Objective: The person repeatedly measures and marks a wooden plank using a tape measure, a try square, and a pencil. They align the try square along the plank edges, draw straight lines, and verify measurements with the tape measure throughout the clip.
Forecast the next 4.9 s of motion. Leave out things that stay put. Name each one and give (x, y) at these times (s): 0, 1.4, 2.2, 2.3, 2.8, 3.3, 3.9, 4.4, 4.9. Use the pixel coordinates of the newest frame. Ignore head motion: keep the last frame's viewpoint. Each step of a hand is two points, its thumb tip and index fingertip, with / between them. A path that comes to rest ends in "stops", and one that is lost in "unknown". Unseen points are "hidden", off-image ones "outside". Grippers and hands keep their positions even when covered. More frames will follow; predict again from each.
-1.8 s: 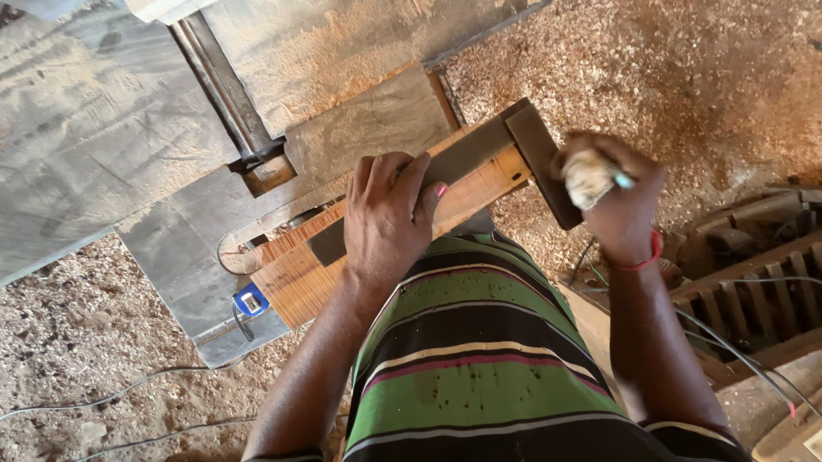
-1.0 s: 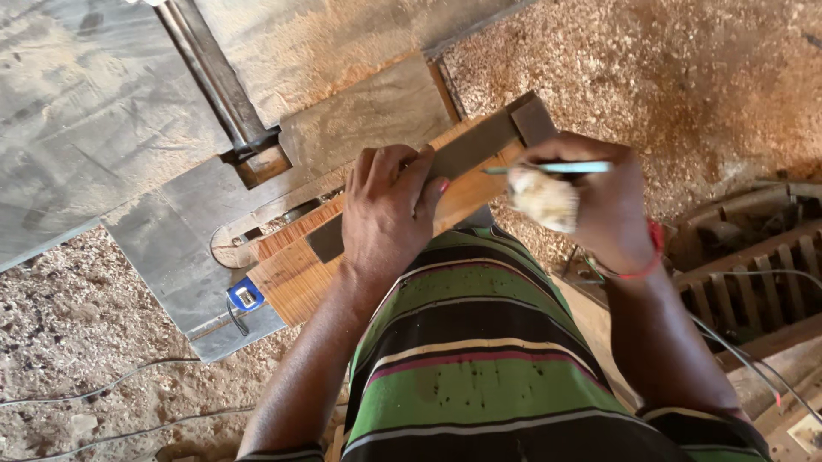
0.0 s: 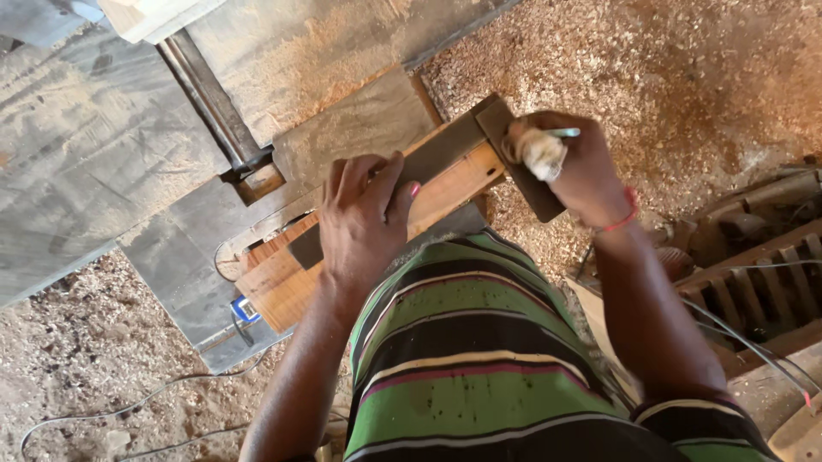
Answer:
dark metal try square: (443, 148) (463, 159) (458, 155) (454, 154) (471, 158) (480, 158) (452, 180) (455, 183) (461, 187)
light blue pencil: (552, 133) (600, 180) (525, 128) (504, 132) (569, 213) (636, 206) (526, 178) (521, 171) (510, 118)
left hand: (416, 190)/(400, 158) (484, 179)/(406, 108) (490, 179)/(412, 108) (487, 180)/(412, 108) (518, 193)/(452, 131) (448, 124)/(403, 119) (452, 154)/(401, 101) (453, 154)/(397, 108) (460, 158)/(407, 109)
right hand: (524, 131)/(522, 134) (562, 189)/(553, 166) (497, 159)/(491, 128) (485, 164)/(479, 130) (534, 221)/(536, 204) (642, 227)/(650, 207) (490, 193)/(501, 160) (487, 184)/(495, 153) (477, 146)/(486, 153)

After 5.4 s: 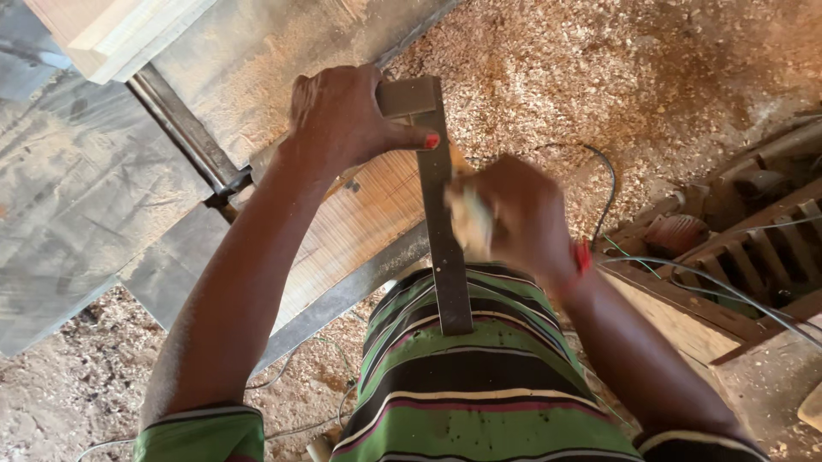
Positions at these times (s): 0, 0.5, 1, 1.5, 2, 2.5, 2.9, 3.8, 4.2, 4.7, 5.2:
dark metal try square: (438, 184) (437, 184) (436, 182) (435, 181) (300, 103) (321, 107) stops
light blue pencil: (473, 208) (525, 133) (491, 225) (511, 240) (665, 238) (632, 186) (628, 167) (619, 117) (585, 101) (589, 149) (490, 156)
reddish wooden plank with wavy grain: outside outside outside outside outside outside outside (63, 22) (226, 184) (342, 222) (344, 223)
left hand: (434, 154)/(380, 107) (433, 152)/(376, 102) (435, 150)/(381, 104) (423, 141)/(376, 107) (267, 148)/(251, 162) (284, 117)/(276, 125) outside/(52, 1) (138, 78)/(237, 102) (221, 219)/(268, 199) (341, 283)/(275, 192) (318, 299)/(274, 214)
right hand: (446, 189)/(455, 180) (493, 136)/(479, 135) (466, 211)/(470, 196) (489, 227)/(499, 222) (640, 215)/(641, 201) (621, 144)/(609, 125) (616, 125)/(604, 111) (596, 111)/(587, 100) (561, 90)/(546, 78) (553, 146)/(555, 122) (450, 193)/(459, 120)

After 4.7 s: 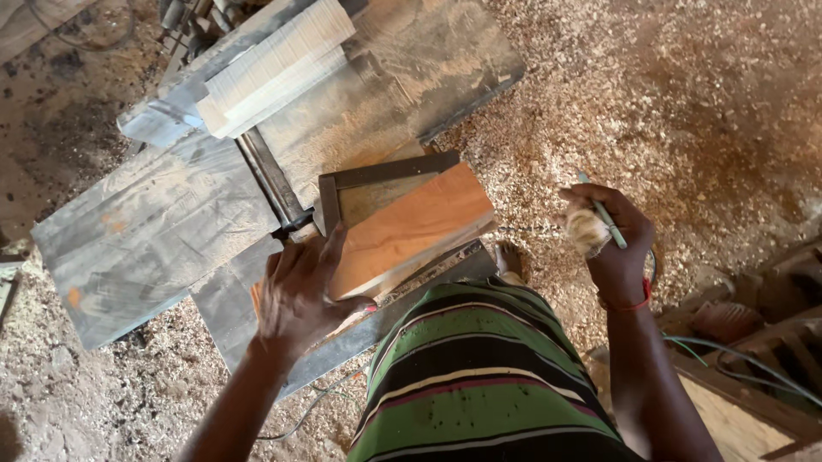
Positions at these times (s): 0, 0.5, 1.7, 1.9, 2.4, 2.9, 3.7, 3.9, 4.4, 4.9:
light blue pencil: (601, 212) (514, 212) (415, 285) (412, 307) (530, 154) (553, 194) (544, 192) (528, 200) (527, 205) (535, 161)
blue tape measure: hidden hidden (309, 381) (361, 344) (265, 349) (261, 350) (261, 354) (262, 352) (261, 353) (264, 341)
reddish wooden plank with wavy grain: (388, 240) (383, 251) (387, 262) stops
left hand: (377, 308)/(337, 222) (355, 324)/(332, 242) (311, 387)/(289, 351) (402, 365)/(341, 322) (277, 327)/(272, 330) (278, 326)/(270, 325) stops
right hand: (570, 208)/(571, 189) (478, 241)/(489, 182) (420, 333)/(391, 294) (399, 349)/(384, 325) (498, 178)/(500, 165) (527, 216)/(516, 194) (501, 211)/(500, 196) (494, 219)/(489, 202) (493, 228)/(487, 211) (509, 184)/(505, 167)

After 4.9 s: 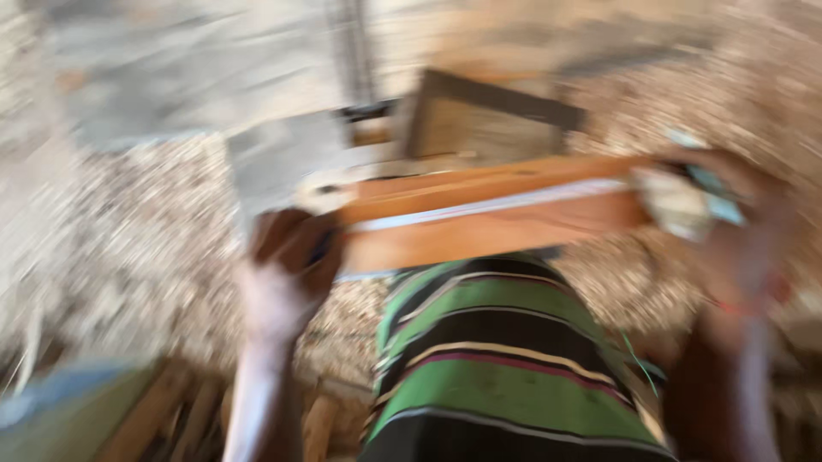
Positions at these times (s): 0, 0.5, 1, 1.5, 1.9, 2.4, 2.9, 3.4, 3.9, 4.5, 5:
dark metal try square: (485, 96) (485, 96) (485, 96) (485, 96) (485, 90) (505, 89) (678, 44) (654, 262) (693, 288) (675, 281) (666, 280)
light blue pencil: (705, 180) (701, 134) (735, 237) (765, 326) (787, 393) (802, 397) (789, 299) (718, 278) (710, 237) (680, 219) (669, 223)
blue tape measure: (319, 244) (288, 251) (249, 230) (307, 229) (306, 255) stops
left hand: (331, 232)/(324, 227) (325, 224)/(315, 223) (268, 209)/(270, 214) (334, 217)/(310, 205) (436, 117)/(416, 114) (443, 111)/(418, 98) (517, 14)/outside (584, 178)/(555, 143) (605, 213)/(565, 155) (610, 213)/(560, 156) (604, 210)/(557, 151)
right hand: (654, 189)/(661, 168) (650, 181)/(656, 164) (713, 230)/(723, 216) (747, 285)/(759, 274) (758, 337)/(770, 328) (767, 375)/(785, 363) (755, 282)/(768, 260) (669, 309)/(690, 228) (670, 284)/(691, 226) (648, 228)/(667, 200) (635, 240)/(656, 210)

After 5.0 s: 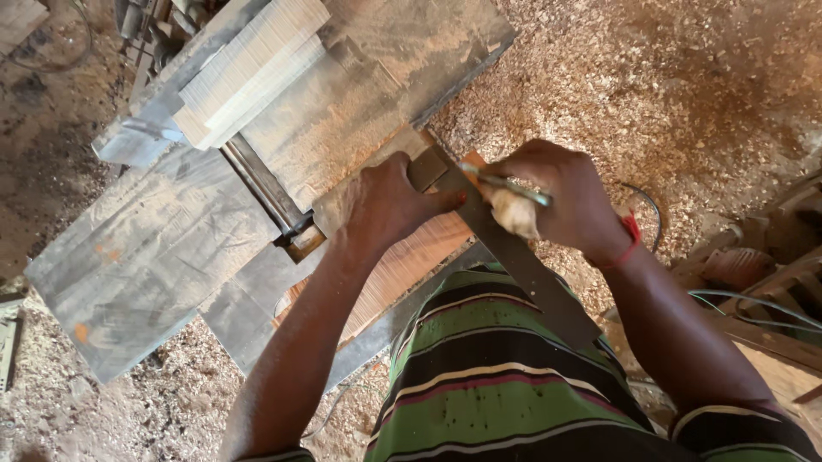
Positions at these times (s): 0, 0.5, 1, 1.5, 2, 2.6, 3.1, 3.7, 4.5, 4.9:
dark metal try square: (493, 234) (493, 235) (457, 89) (436, 185) (449, 213) (454, 211) (446, 208) (424, 227) (431, 214) (440, 210)
light blue pencil: (506, 185) (447, 103) (601, 156) (582, 164) (569, 211) (577, 202) (626, 164) (503, 151) (613, 155) (590, 186)
left hand: (462, 202)/(413, 180) (457, 203)/(409, 187) (407, 108)/(384, 121) (496, 287)/(469, 251) (447, 251)/(419, 215) (445, 263)/(410, 232) (445, 262)/(415, 232) (452, 257)/(421, 231) (450, 259)/(418, 228) (428, 229)/(407, 208)
right hand: (493, 211)/(492, 181) (457, 148)/(463, 147) (562, 169)/(561, 142) (560, 168)/(555, 164) (539, 226)/(539, 193) (544, 222)/(545, 188) (572, 169)/(576, 153) (485, 165)/(494, 173) (567, 158)/(565, 146) (549, 190)/(552, 169)

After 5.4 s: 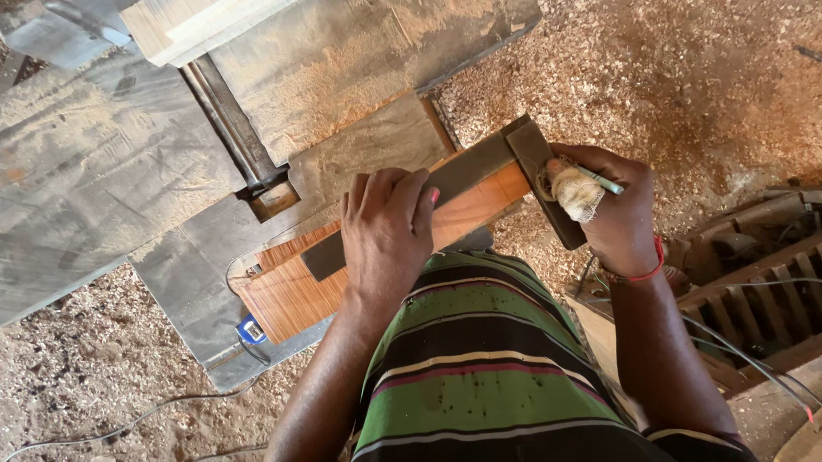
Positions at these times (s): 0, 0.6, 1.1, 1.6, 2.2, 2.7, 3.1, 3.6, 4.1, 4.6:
dark metal try square: (462, 171) (464, 173) (464, 175) (463, 175) (454, 176) (449, 178) (464, 199) (479, 183) (487, 177) (479, 170)
light blue pencil: (588, 175) (561, 196) (539, 216) (687, 273) (604, 211) (569, 185) (562, 272) (562, 254) (622, 194) (553, 158)
left hand: (432, 193)/(422, 175) (429, 185)/(423, 181) (429, 186)/(423, 180) (431, 182)/(426, 177) (418, 184)/(417, 176) (421, 180)/(398, 165) (481, 201)/(384, 145) (519, 207)/(446, 123) stops
right hand: (549, 176)/(553, 151) (529, 215)/(536, 191) (505, 216)/(512, 195) (609, 252)/(607, 224) (802, 431)/(813, 396) (538, 193)/(527, 197) (543, 284)/(541, 264) (547, 262)/(528, 243) (588, 196)/(581, 172) (522, 172)/(520, 152)

